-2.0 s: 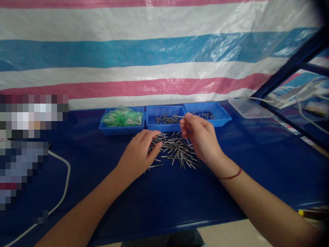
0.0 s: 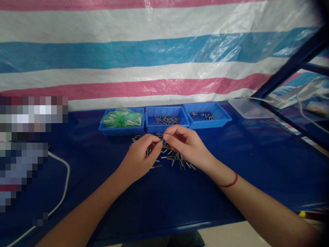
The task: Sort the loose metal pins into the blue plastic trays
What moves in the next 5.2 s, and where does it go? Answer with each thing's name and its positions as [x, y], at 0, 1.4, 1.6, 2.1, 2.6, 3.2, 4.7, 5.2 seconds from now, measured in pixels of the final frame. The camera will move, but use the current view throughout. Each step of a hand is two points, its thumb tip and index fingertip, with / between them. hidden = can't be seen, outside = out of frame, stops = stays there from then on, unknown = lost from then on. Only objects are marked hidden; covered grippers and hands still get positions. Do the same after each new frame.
left hand: [160, 145]/[161, 148] [155, 152]/[158, 148] [158, 154]/[157, 152] [159, 144]/[159, 145] [156, 142]/[158, 143] [160, 144]/[163, 151] [163, 159]/[163, 157] [158, 146]/[157, 149]
right hand: [164, 137]/[167, 140] [202, 107]/[195, 111] [191, 114]/[187, 119] [168, 142]/[163, 140] [167, 136]/[168, 139] [164, 141]/[164, 141] [168, 141]/[179, 148] [175, 144]/[167, 143]

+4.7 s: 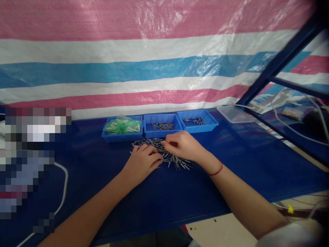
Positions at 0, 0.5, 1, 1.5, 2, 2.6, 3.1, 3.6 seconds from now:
metal pin: hidden hidden [157, 146] [159, 143] [160, 136] hidden hidden hidden
left hand: [161, 162]/[161, 161] [156, 150]/[156, 153] [155, 148]/[157, 150] [159, 149]/[159, 149] [158, 149]/[156, 141] [161, 168]/[158, 164] [150, 166]/[150, 164] [153, 167]/[152, 158]
right hand: [165, 145]/[174, 151] [171, 148]/[164, 147] [159, 148]/[159, 147] [161, 145]/[159, 144] [165, 137]/[161, 139] [173, 128]/[169, 134] [160, 146]/[161, 153] [157, 157]/[159, 159]

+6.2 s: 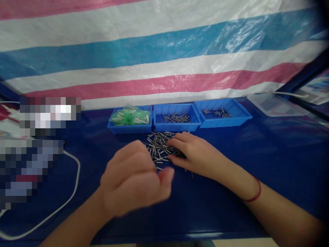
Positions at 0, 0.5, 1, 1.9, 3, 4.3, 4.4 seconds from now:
left hand: [159, 166]/[143, 186] [165, 149]/[155, 156] [166, 157]/[165, 149] [169, 148]/[166, 150] [149, 148]/[149, 146] [166, 154]/[166, 154] [166, 154]/[166, 155]
right hand: [171, 156]/[170, 151] [162, 164]/[158, 163] [168, 150]/[164, 150] [170, 144]/[170, 144] [154, 177]/[149, 167] [166, 148]/[168, 149] [166, 148]/[168, 150]

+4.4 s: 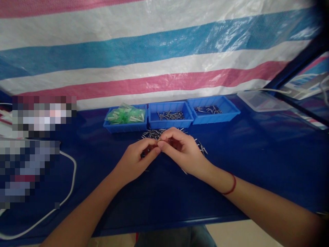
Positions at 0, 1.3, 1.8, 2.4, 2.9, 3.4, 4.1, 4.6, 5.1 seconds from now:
left hand: [160, 149]/[161, 151] [154, 149]/[158, 143] [153, 148]/[157, 143] [141, 139]/[145, 133] [150, 146]/[153, 143] [153, 146]/[155, 147] [151, 143]/[149, 141] [147, 145]/[150, 145] [150, 146]/[151, 147]
right hand: [160, 144]/[161, 146] [163, 156]/[186, 167] unknown

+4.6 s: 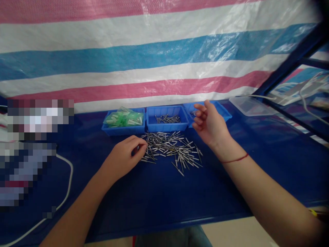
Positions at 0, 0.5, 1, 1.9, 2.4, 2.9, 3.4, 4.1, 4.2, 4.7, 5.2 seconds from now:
metal pin: hidden hidden [152, 144] [156, 140] [188, 103] hidden hidden hidden hidden hidden hidden
metal pin: hidden hidden hidden hidden hidden hidden [151, 150] [153, 141] stops
left hand: [145, 147]/[148, 148] [148, 149]/[149, 150] [148, 145]/[148, 143] [148, 145]/[149, 142] [148, 147]/[149, 144] [151, 161]/[141, 158] [147, 154]/[146, 155] [150, 145]/[150, 143] [150, 145]/[149, 143] [147, 144]/[149, 141] [149, 145]/[151, 146]
right hand: [204, 99]/[196, 106] [168, 127]/[167, 136] [156, 149]/[155, 152] [158, 142]/[158, 144] [192, 107]/[189, 112] [186, 112]/[184, 115] [158, 146]/[157, 150] [155, 142]/[152, 148] [155, 142]/[152, 149] [154, 144]/[154, 146] [158, 144]/[162, 151]

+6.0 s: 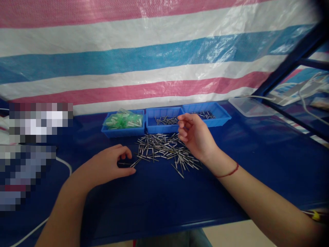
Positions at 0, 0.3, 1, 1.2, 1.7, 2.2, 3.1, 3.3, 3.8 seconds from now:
metal pin: hidden hidden hidden hidden hidden hidden [142, 155] [146, 153] [152, 145]
left hand: [135, 169]/[131, 161] [134, 163]/[132, 164] [148, 151]/[148, 154] [146, 147]/[146, 149] [149, 146]/[149, 148] [150, 148]/[151, 145] [141, 159]/[140, 155] [142, 154]/[142, 156] [151, 149]/[150, 149]
right hand: [185, 116]/[181, 119] [178, 122]/[175, 125] [162, 147]/[159, 150] [162, 149]/[157, 148] [155, 144]/[154, 144] [156, 145]/[152, 145] [191, 112]/[186, 113] [175, 123]/[172, 127] [154, 145]/[154, 146]

